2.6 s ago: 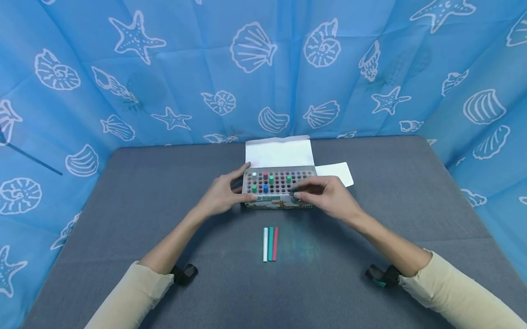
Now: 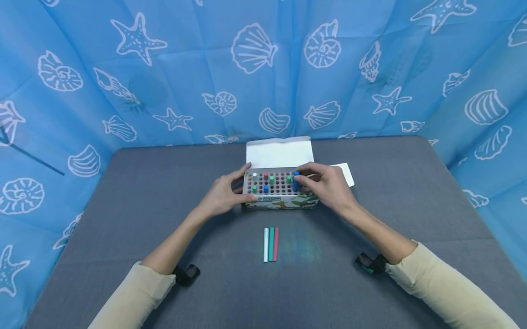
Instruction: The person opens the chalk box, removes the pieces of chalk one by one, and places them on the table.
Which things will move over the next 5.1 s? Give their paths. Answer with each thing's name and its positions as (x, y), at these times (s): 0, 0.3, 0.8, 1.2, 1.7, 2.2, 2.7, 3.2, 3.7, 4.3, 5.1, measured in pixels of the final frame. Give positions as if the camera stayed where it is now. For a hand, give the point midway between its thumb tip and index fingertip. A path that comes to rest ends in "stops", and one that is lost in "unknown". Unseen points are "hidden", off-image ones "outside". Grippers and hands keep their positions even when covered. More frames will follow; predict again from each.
blue chalk stick: (296, 182) (297, 179) (299, 187) (296, 203) (291, 221) (287, 235) (286, 242) (280, 244) stops
right hand: (301, 177) (303, 169) (304, 174) (301, 188) (295, 207) (292, 219) (290, 227) (291, 228) (292, 214) (301, 187) (299, 174)

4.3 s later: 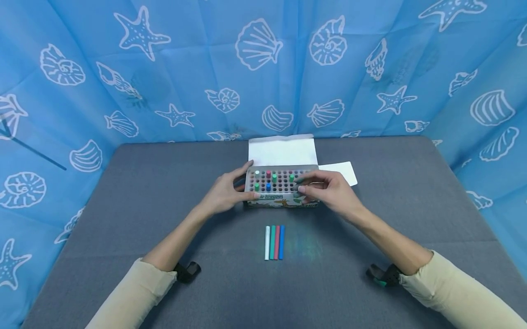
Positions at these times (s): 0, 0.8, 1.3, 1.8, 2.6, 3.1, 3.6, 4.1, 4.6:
green chalk stick: (291, 178) (291, 178) (291, 178) (293, 179) (294, 173) (297, 167) (299, 171) (301, 188) (298, 209)
right hand: (303, 186) (302, 173) (297, 175) (296, 180) (298, 173) (304, 162) (305, 161) (306, 174) (303, 195)

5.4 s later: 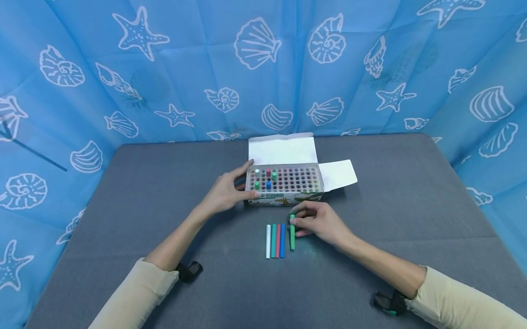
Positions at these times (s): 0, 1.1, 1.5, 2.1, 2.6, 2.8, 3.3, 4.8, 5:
light green chalk stick: (274, 175) (274, 175) (274, 175) (274, 175) (274, 175) (274, 175) (275, 176) (280, 169) (282, 168)
right hand: (297, 218) (298, 224) (294, 221) (293, 200) (290, 177) (287, 173) (281, 174) (288, 164) (289, 161)

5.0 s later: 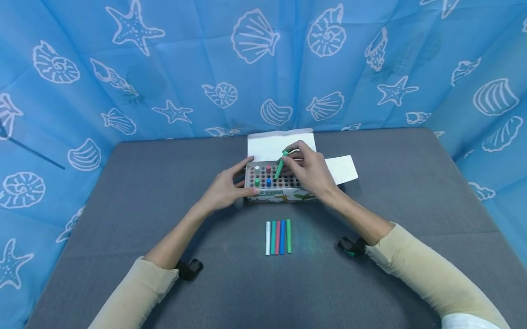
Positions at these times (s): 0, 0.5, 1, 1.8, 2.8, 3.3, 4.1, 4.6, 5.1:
light green chalk stick: (281, 164) (290, 171) (297, 188) (300, 221) (294, 236) stops
right hand: (289, 158) (296, 159) (304, 175) (304, 207) (301, 221) (301, 219) (292, 186) (281, 177) (275, 180)

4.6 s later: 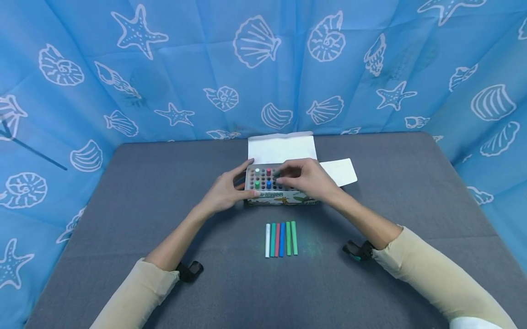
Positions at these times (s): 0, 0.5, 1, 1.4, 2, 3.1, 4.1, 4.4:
blue chalk stick: (268, 185) (268, 185) (269, 185) (270, 182) (271, 178) (295, 180) (303, 224) (302, 230)
right hand: (281, 180) (275, 183) (273, 186) (275, 185) (275, 176) (299, 168) (304, 212) (305, 218)

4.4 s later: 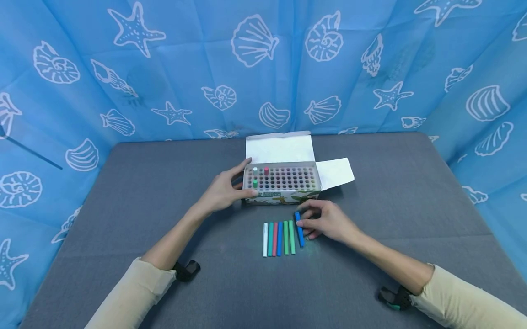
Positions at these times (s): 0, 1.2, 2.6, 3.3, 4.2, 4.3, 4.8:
right hand: (302, 217) (300, 217) (281, 167) (272, 171) (271, 169) (271, 168) (275, 157)

